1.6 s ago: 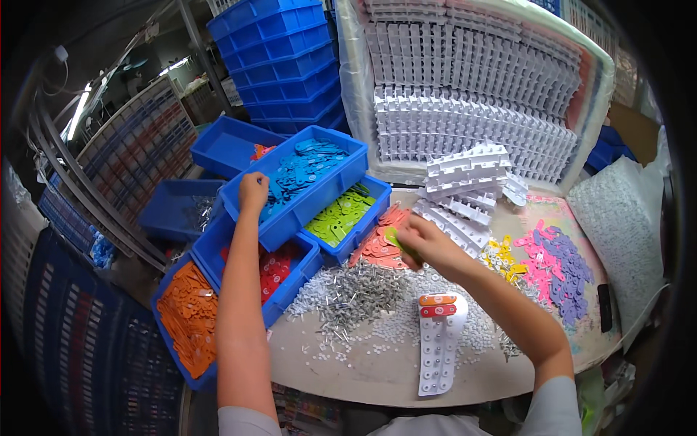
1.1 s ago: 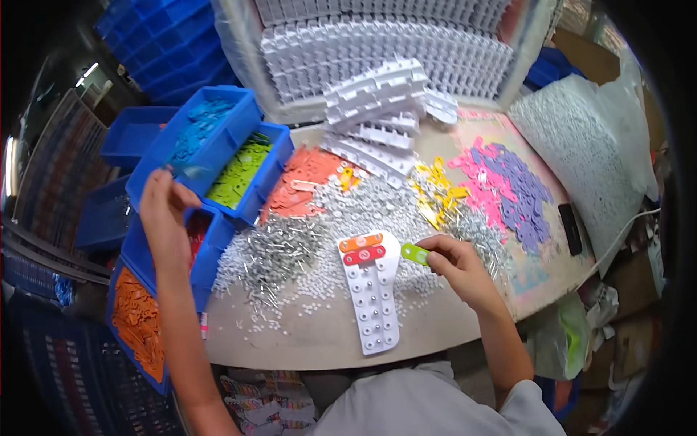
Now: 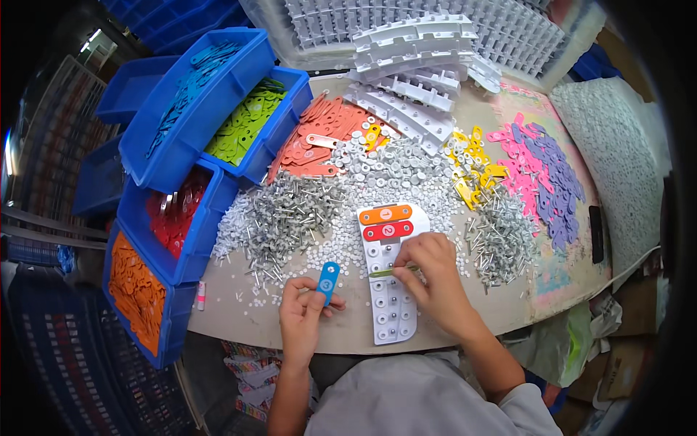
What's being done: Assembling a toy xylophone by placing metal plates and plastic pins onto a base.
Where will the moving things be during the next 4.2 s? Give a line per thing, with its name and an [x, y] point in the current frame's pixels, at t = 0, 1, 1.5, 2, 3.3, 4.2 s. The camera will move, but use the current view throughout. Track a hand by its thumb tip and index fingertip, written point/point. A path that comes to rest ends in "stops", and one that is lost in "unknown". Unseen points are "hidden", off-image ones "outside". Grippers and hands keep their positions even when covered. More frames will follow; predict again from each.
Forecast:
blue metal plate: [328, 283] [393, 250] stops
salmon metal plate: hidden hidden hidden hidden [332, 280] [395, 283]
left hand: [320, 290]/[317, 287] [383, 250]/[375, 245] [381, 246]/[374, 242] [313, 141]/[318, 133] [333, 284]/[333, 279] [396, 282]/[389, 274]
right hand: [400, 274]/[404, 268] [392, 266]/[411, 220] [391, 264]/[405, 219] [393, 267]/[402, 229] [470, 198]/[473, 195] [447, 301]/[453, 286]

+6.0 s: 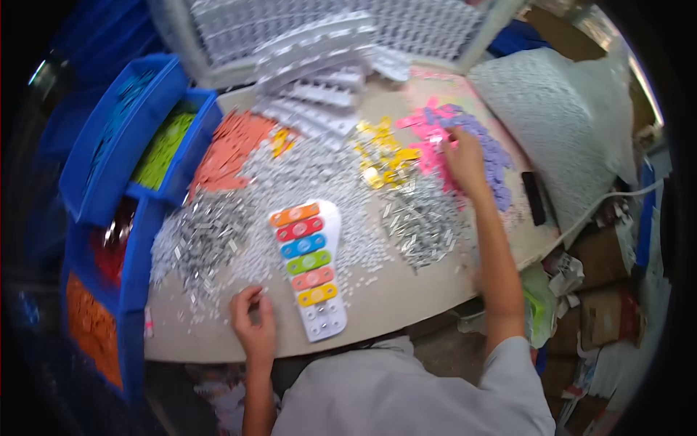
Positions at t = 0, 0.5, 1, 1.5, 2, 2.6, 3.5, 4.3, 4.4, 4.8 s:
purple metal plate: hidden hidden hidden hidden hidden [497, 203] [323, 327] stops
left hand: [260, 300]/[254, 291] [267, 299]/[262, 290] [292, 310]/[264, 286] [318, 313]/[286, 275] [258, 299]/[257, 288] [259, 301]/[258, 293] [318, 328]/[295, 300] [261, 322]/[261, 318] [265, 322]/[267, 321] [276, 321]/[277, 322]
right hand: [440, 141]/[443, 129] [445, 134]/[453, 132] [331, 310]/[334, 303] [340, 303]/[352, 298] [480, 204]/[486, 198] [498, 200]/[497, 197] [338, 317]/[345, 312] [405, 289]/[412, 294] [403, 290]/[411, 294] [397, 286]/[409, 296]

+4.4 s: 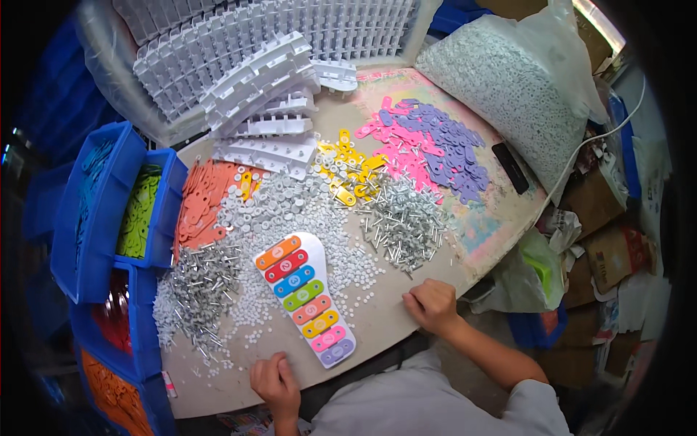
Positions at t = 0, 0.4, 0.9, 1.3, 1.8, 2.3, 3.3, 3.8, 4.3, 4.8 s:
small white plastic pin: hidden hidden hidden hidden hidden hidden [373, 299] [373, 298] [342, 261] [293, 236]
small white plastic pin: hidden hidden hidden hidden hidden hidden hidden hidden [214, 317] [260, 261]
left hand: [280, 359]/[282, 357] [290, 355]/[292, 355] [270, 354]/[274, 355] [256, 356]/[257, 353] [266, 357]/[264, 351] [266, 363]/[260, 359] [184, 333]/[174, 326] [177, 338]/[174, 336] [215, 313]/[217, 311] [258, 256]/[263, 254]
right hand: [407, 295]/[415, 298] [399, 294]/[414, 301] [393, 308]/[405, 308] [420, 277]/[425, 276] [445, 209]/[448, 208] [475, 202]/[475, 205] [382, 296]/[386, 294] [380, 296]/[384, 296] [348, 260]/[354, 258] [296, 231]/[302, 226]

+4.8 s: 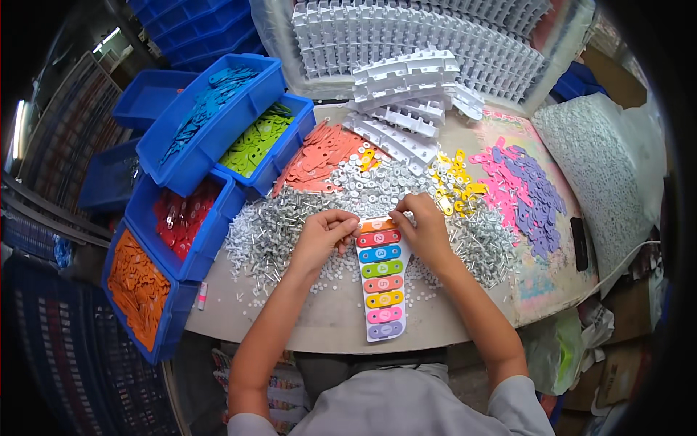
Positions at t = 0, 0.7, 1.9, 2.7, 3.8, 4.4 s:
small white plastic pin: hidden hidden hidden [413, 236] hidden [396, 237]
left hand: [354, 221]/[358, 222] [367, 222]/[359, 234] [246, 252]/[243, 249] [343, 245]/[348, 241] [372, 236]/[358, 239] [342, 247]/[332, 236]
right hand: [395, 215]/[402, 213] [390, 220]/[406, 221] [520, 234]/[521, 231] [411, 237]/[415, 243] [392, 235]/[409, 226] [446, 218]/[449, 210]

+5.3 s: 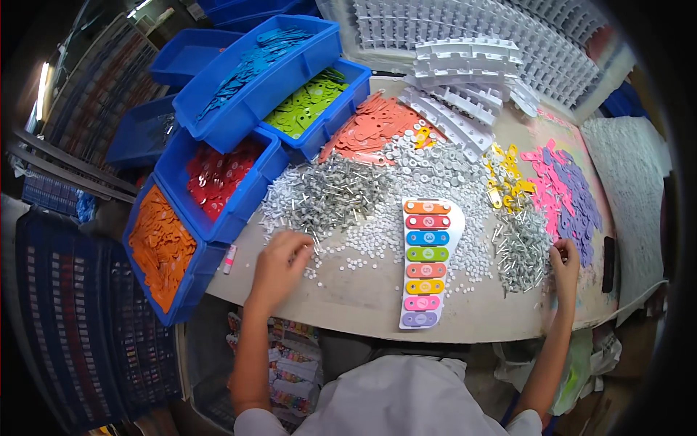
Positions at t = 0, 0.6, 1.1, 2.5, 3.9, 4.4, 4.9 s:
small white plastic pin: [445, 222] [445, 222] [445, 222] [431, 221] [442, 222] stops
small white plastic pin: hidden hidden [466, 232] hidden [441, 238] stops
small white plastic pin: hidden hidden [386, 244] hidden [409, 237] stops
small white plastic pin: hidden hidden hidden hidden hidden [462, 256] [442, 252]
left hand: [304, 246]/[303, 243] [350, 275]/[346, 267] [376, 243]/[381, 240] [409, 233]/[397, 213] [313, 257]/[319, 255] [278, 226]/[276, 223] [370, 253]/[375, 249]
right hand: [553, 249]/[555, 249] [555, 245]/[556, 247] [469, 233]/[466, 235] [424, 236]/[444, 210] [534, 259]/[533, 255] [461, 262]/[466, 259] [443, 255]/[449, 251]

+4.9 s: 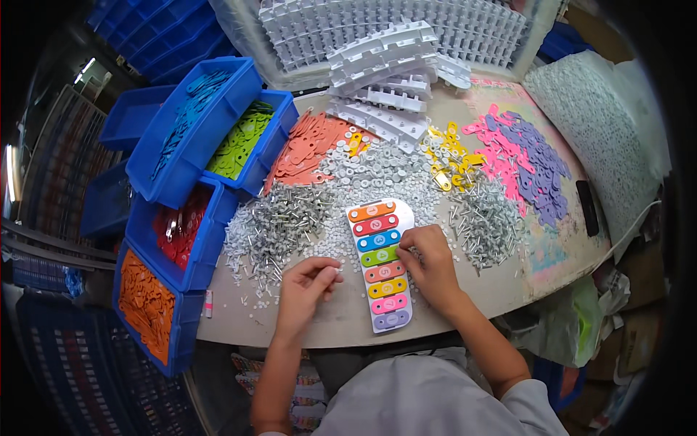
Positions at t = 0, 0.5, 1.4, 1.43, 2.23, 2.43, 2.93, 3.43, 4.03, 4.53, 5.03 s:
small white plastic pin: [339, 266] [365, 257] hidden hidden [367, 259] stops
small white plastic pin: hidden hidden hidden hidden hidden hidden [436, 267] [409, 262] [409, 264] hidden hidden
left hand: [329, 268]/[334, 263] [363, 257]/[362, 250] [357, 260]/[349, 245] [353, 263]/[345, 246] [326, 293]/[329, 286] [295, 292]/[294, 283] [242, 269]/[241, 266] [312, 278]/[306, 270] [377, 280]/[377, 274] [378, 273]/[374, 276] [393, 267]/[377, 256]
right hand: [404, 251]/[407, 246] [400, 248]/[412, 250] [392, 250]/[401, 246] [394, 251]/[403, 243] [531, 217]/[533, 214] [540, 215]/[540, 214] [444, 273]/[444, 267] [415, 267]/[416, 262] [408, 261]/[418, 263] [405, 261]/[413, 278] [401, 261]/[409, 280]

